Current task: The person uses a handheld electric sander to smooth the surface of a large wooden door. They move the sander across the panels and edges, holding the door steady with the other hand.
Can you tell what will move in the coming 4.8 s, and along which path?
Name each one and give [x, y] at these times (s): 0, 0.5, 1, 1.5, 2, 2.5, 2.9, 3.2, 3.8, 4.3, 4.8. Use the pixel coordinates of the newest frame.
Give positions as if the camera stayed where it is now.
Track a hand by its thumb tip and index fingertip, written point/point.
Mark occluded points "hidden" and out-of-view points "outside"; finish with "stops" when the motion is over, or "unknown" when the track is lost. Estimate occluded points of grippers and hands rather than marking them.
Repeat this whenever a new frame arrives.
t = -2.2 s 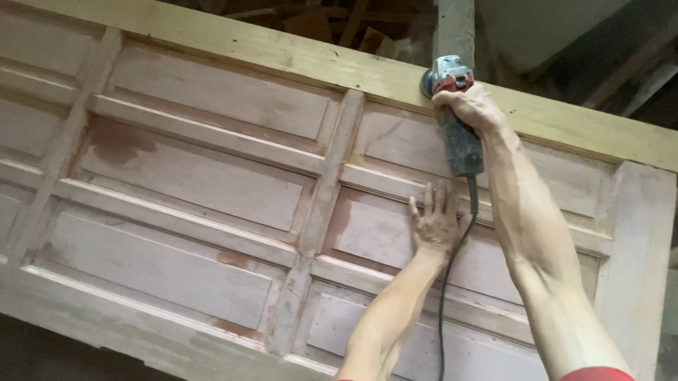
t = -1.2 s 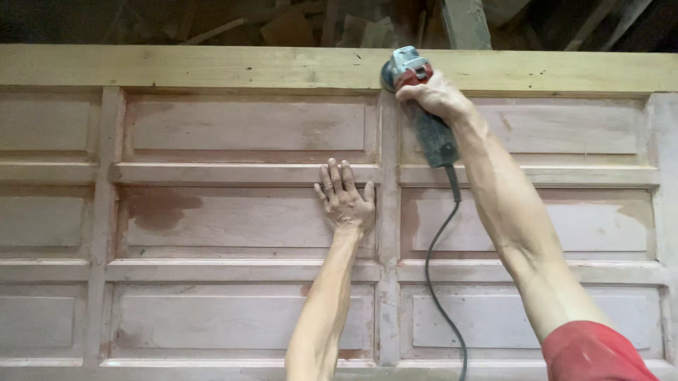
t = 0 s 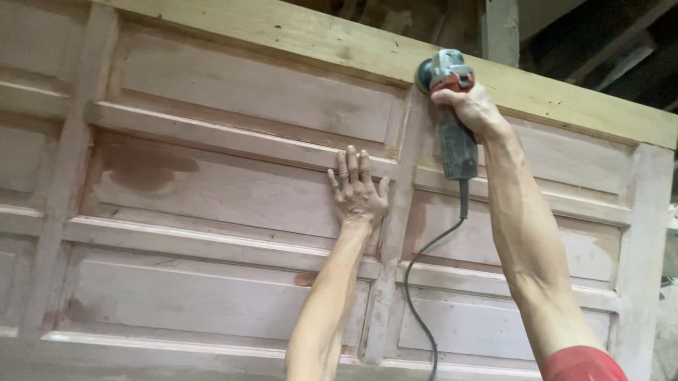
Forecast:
corded electric disc sander: [453, 112] [460, 112] [359, 67] [492, 98] [448, 104] [479, 120] [536, 133] [415, 98] [183, 33] [281, 63] [399, 98]
left hand: [387, 180]/[361, 148] [387, 181]/[361, 150] [386, 180]/[362, 151] [383, 181]/[362, 149] [382, 180]/[362, 149] [382, 180]/[361, 148] [380, 178]/[356, 149] [377, 181]/[356, 147] [214, 134]/[189, 106] stops
right hand: [436, 96]/[441, 92] [445, 94]/[450, 89] [339, 55]/[350, 50] [479, 79]/[482, 80] [438, 84]/[448, 82] [467, 103]/[470, 99] [525, 112]/[527, 113] [397, 77]/[405, 74] [144, 10]/[177, 6] [254, 42]/[272, 41] [382, 72]/[391, 74]

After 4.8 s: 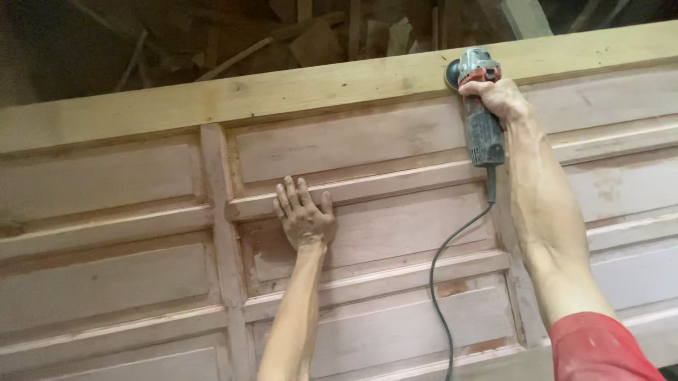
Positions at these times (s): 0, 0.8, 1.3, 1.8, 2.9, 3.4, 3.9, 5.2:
corded electric disc sander: [480, 106] [246, 108] [371, 91] [485, 88] [437, 116] [405, 112] [224, 127] [202, 133]
left hand: [327, 193]/[298, 177] [328, 191]/[300, 177] [326, 191]/[298, 177] [325, 191]/[297, 176] [325, 191]/[298, 177] [325, 191]/[295, 176] [180, 213]/[156, 204] [171, 211]/[149, 203]
right hand: [459, 90]/[462, 88] [219, 107]/[231, 98] [351, 84]/[362, 80] [465, 71]/[470, 71] [415, 107]/[424, 95] [382, 102]/[390, 95] [196, 123]/[207, 111] [170, 129]/[193, 112]

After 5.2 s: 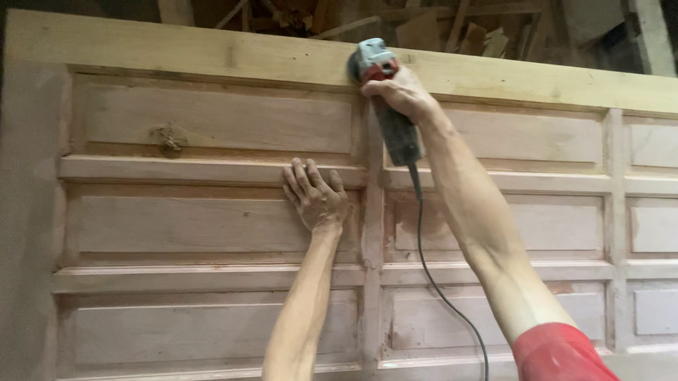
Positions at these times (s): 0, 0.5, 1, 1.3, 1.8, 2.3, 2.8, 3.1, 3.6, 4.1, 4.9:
corded electric disc sander: [387, 102] [393, 84] [507, 98] [449, 88] [275, 76] [286, 79] [474, 117] [459, 119] [380, 103] [410, 120] [412, 193]
left hand: [331, 171]/[308, 160] [332, 171]/[308, 160] [330, 172]/[307, 161] [331, 171]/[307, 161] [265, 165]/[247, 156] [259, 165]/[244, 155] [260, 165]/[248, 158] stops
right hand: [366, 92]/[376, 79] [371, 72]/[377, 67] [491, 79]/[495, 78] [434, 71]/[440, 73] [246, 67]/[255, 65] [258, 73]/[268, 64] [456, 100]/[464, 99] [443, 101]/[450, 100] [359, 97]/[368, 80] [393, 111]/[402, 97] [397, 196]/[407, 163]

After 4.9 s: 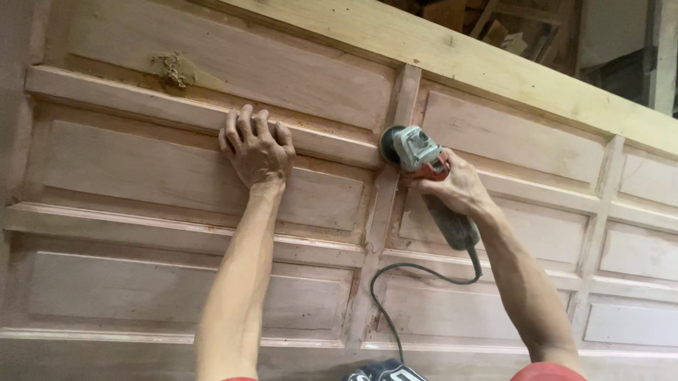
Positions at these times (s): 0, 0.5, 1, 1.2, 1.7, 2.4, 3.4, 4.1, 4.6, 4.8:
corded electric disc sander: [431, 184] [444, 109] [410, 67] [464, 77] [399, 47] outside [260, 32] outside [370, 68] [438, 93]
left hand: [278, 125]/[266, 114] [277, 125]/[264, 112] [274, 124]/[264, 113] [275, 124]/[264, 113] [273, 119]/[259, 110] [198, 99]/[169, 82] [196, 97]/[159, 79] [199, 98]/[168, 81] [190, 95]/[164, 79] [187, 93]/[162, 78]
right hand: [418, 185]/[430, 152] [427, 100]/[433, 84] [393, 47]/[405, 37] [448, 56]/[456, 44] [377, 20]/[384, 19] outside [228, 9]/outside outside [348, 44]/[356, 35] [430, 68]/[435, 65]

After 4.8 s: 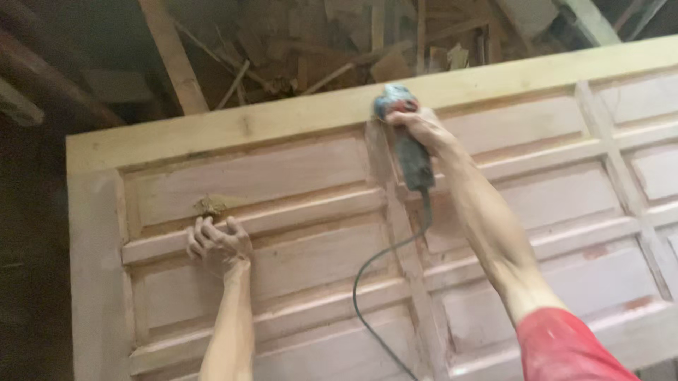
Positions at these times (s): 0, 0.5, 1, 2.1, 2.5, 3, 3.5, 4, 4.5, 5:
corded electric disc sander: [406, 135] [389, 131] [251, 143] [400, 134] [414, 131] [365, 134] [471, 99] [381, 113] [217, 138] [131, 155]
left hand: [228, 220]/[208, 218] [227, 218]/[208, 216] [231, 220]/[211, 218] [227, 220]/[210, 218] [334, 226]/[302, 208] [360, 228]/[336, 209] [360, 227]/[338, 208] [356, 229]/[333, 209] [264, 238]/[231, 228] [255, 242]/[222, 237]
right hand: [389, 123]/[393, 118] [369, 121]/[372, 110] [224, 142]/[231, 132] [380, 127]/[384, 116] [395, 122]/[399, 110] [346, 129]/[351, 122] [453, 89]/[455, 86] [362, 102]/[368, 98] [189, 136]/[194, 130] [94, 155]/[107, 149]

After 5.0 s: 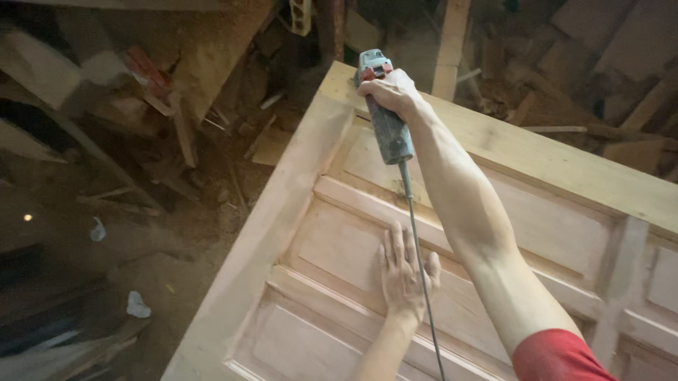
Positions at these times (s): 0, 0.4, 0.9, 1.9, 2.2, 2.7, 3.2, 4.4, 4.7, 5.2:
corded electric disc sander: [383, 106] [385, 101] [528, 165] outside outside outside outside outside outside outside
left hand: [433, 254]/[407, 227] [429, 253]/[405, 227] [424, 250]/[402, 225] outside outside outside outside outside outside outside
right hand: [361, 90]/[368, 89] [364, 85]/[379, 84] [505, 144]/[509, 139] outside outside outside outside outside outside outside

